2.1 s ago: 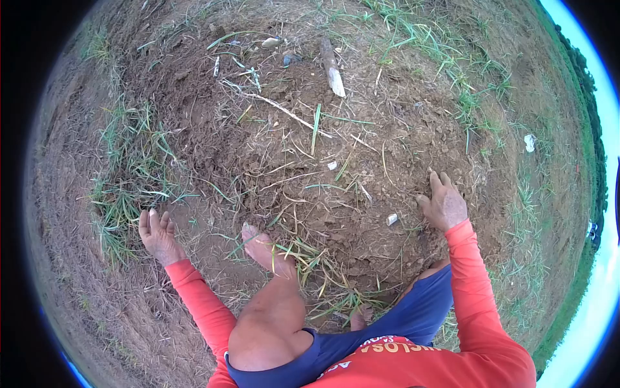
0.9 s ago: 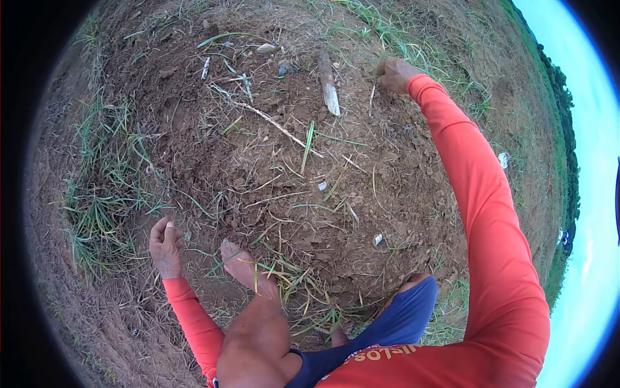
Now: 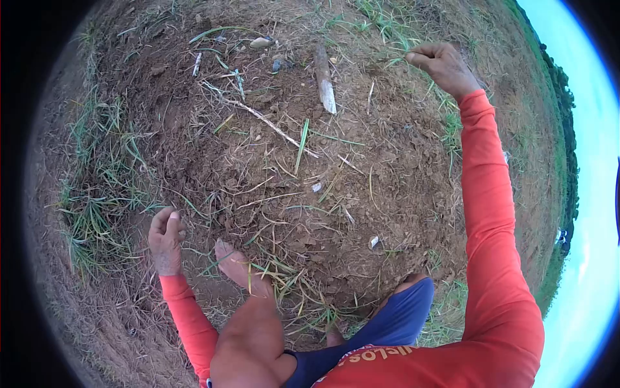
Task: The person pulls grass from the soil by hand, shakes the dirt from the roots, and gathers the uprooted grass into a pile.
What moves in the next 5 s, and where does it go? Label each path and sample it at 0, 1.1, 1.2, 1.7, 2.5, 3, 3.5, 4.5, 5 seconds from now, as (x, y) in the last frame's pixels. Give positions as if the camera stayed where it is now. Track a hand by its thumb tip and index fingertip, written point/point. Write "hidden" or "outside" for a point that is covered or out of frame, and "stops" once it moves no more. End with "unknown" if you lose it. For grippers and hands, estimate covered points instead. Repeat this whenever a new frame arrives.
few thin grass blades: (403, 59) (226, 228) (224, 228) (217, 227) (243, 235) hidden hidden hidden hidden
leafy green grass tuft: (450, 131) (450, 131) (450, 131) (450, 131) (450, 131) (450, 131) (450, 131) (450, 131) (456, 120)
left hand: (169, 218)/(168, 213) (214, 191)/(227, 200) (212, 191)/(225, 200) (201, 192)/(215, 201) (223, 204)/(239, 202) (110, 279)/(105, 259) (406, 321)/(398, 290) (405, 305)/(398, 270) (408, 310)/(402, 277)
right hand: (410, 56)/(411, 54) (332, 81)/(318, 73) (321, 70)/(314, 53) (314, 35)/(316, 29) (264, 240)/(252, 219) (440, 235)/(436, 236) (450, 150)/(452, 144) (491, 140)/(489, 140) (452, 129)/(461, 122)

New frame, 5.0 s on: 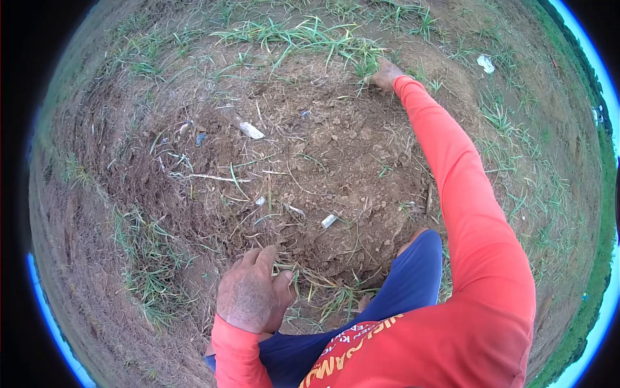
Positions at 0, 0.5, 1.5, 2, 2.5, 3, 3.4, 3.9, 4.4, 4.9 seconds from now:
leafy green grass tuft: (367, 66) (363, 60) (393, 77) (353, 153) (275, 208) (128, 279) hidden hidden hidden hidden
grass bunch with dark muddy scrap: hidden hidden hidden hidden hidden hidden hidden (423, 117) (422, 111) (421, 104)
left hand: (286, 277)/(272, 251) (275, 274)/(257, 250) (280, 249)/(266, 229) (287, 233)/(265, 197) (294, 244)/(289, 219) (148, 298)/(147, 291) (104, 335)/(94, 329) (278, 279)/(260, 253) (270, 261)/(253, 239) (267, 259)/(251, 236)
right hand: (367, 77)/(376, 64) (366, 71)/(369, 70) (380, 86)/(381, 85) (334, 169)/(327, 160) (333, 222)/(314, 196) (381, 221)/(373, 213) (396, 214)/(393, 205) (427, 159)/(426, 153) (401, 110)/(398, 102) (412, 102)/(409, 100)

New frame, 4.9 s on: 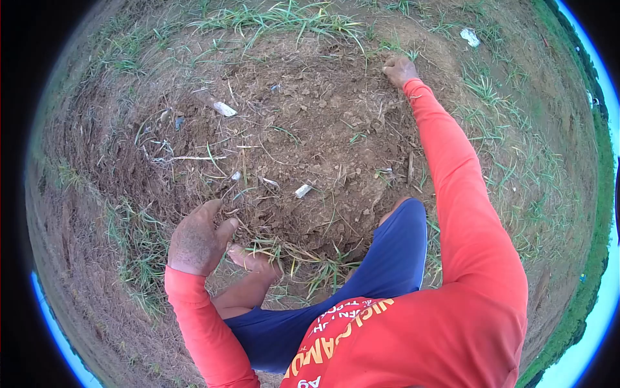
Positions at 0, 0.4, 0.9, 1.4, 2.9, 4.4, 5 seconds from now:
grass bunch with dark muddy scrap: (391, 69) (389, 64) (343, 85) (328, 124) (237, 192) (249, 203) (244, 202)
left hand: (231, 224)/(217, 204) (232, 221)/(218, 201) (238, 219)/(222, 200) (261, 196)/(244, 168) (235, 200)/(224, 193) (236, 213)/(235, 195) (233, 214)/(231, 198)
right hand: (384, 70)/(382, 68) (402, 51)/(403, 51) (380, 75)/(383, 71) (332, 117)/(328, 117) (371, 50)/(373, 49) (345, 56)/(350, 54) (348, 51)/(355, 50)

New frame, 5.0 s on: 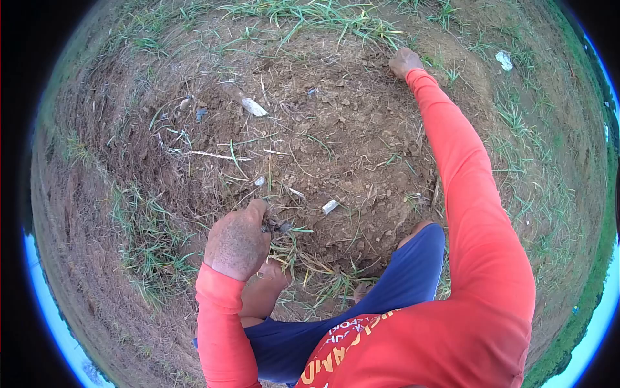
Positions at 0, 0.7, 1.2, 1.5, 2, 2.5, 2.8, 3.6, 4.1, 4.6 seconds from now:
grass bunch with dark muddy scrap: (277, 226) (295, 199) (282, 227) (273, 260) (254, 266) (239, 266) (235, 270) (216, 250) (233, 253) (151, 219)
small green grass sprig: hidden hidden hidden hidden hidden hidden hidden (246, 30) (235, 14) (183, 112)
left hand: (261, 234)/(260, 217) (287, 209)/(286, 177) (263, 243)/(256, 233) (249, 262)/(245, 257) (234, 265)/(230, 257) (221, 267)/(217, 260) (220, 273)/(212, 263) (205, 258)/(196, 247) (216, 261)/(205, 250) (142, 216)/(165, 206)
right hand: (391, 62)/(397, 62) (359, 114)/(355, 115) (310, 73)/(309, 68) (251, 71)/(247, 69) (216, 78)/(217, 72) (215, 58)/(221, 57) (240, 26)/(240, 26) (246, 29)/(252, 26) (241, 25)/(245, 25) (189, 125)/(190, 117)

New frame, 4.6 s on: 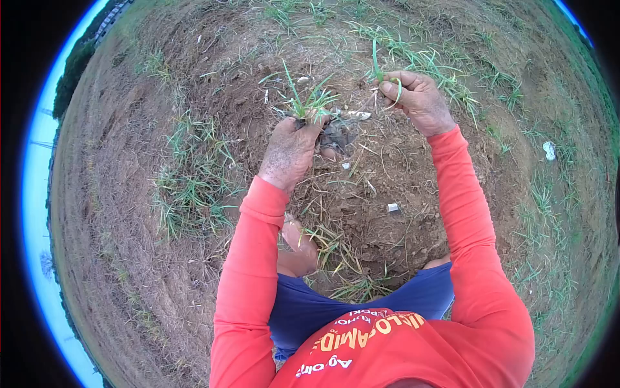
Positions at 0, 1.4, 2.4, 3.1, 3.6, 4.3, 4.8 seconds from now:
long-bladed grass sprig: hidden hidden hidden hidden (498, 279) (495, 277) (504, 295)
left hand: (324, 109)/(333, 119) (301, 345)/(299, 344) (266, 212)/(262, 207) (298, 215)/(293, 214) (305, 195)/(303, 192) (365, 228)/(361, 222) (372, 237)/(368, 231)
right hand: (384, 86)/(377, 83) (407, 193)/(413, 169) (419, 237)/(427, 222) (383, 271)/(387, 265) (481, 283)/(484, 283) (483, 280)/(486, 278) (501, 298)/(503, 296)

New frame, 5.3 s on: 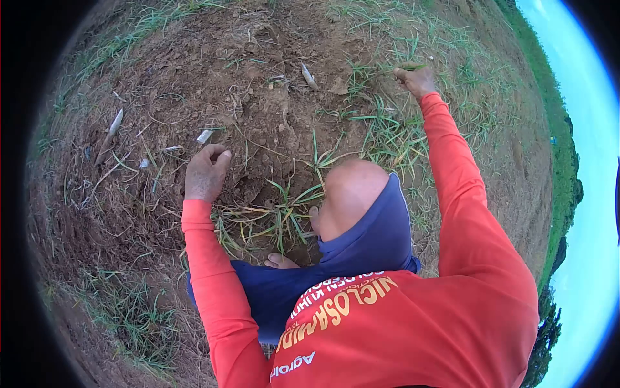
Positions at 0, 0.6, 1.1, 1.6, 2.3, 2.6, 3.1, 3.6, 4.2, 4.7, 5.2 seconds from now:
long-bladed grass sprig: (407, 67) (295, 70) (273, 90) (257, 107) (322, 30) (359, 24) (333, 42) (310, 41) (304, 44) (299, 48) (313, 42)
left hand: (228, 154)/(222, 151) (245, 100)/(278, 85) (241, 98)/(251, 109) (259, 105)/(258, 108) (302, 50)/(288, 59) (346, 37)/(337, 44) (325, 56)/(311, 58) (300, 58)/(287, 60) (294, 63)/(284, 61) (293, 66)/(280, 62) (307, 55)/(292, 57)
right hand: (395, 70)/(395, 71) (278, 93)/(284, 80) (141, 270)/(146, 246) (306, 76)/(308, 72) (342, 14)/(342, 14) (354, 3)/(354, 3) (344, 14)/(342, 14) outside/(344, 2) (366, 9)/(369, 5) (338, 2)/outside outside

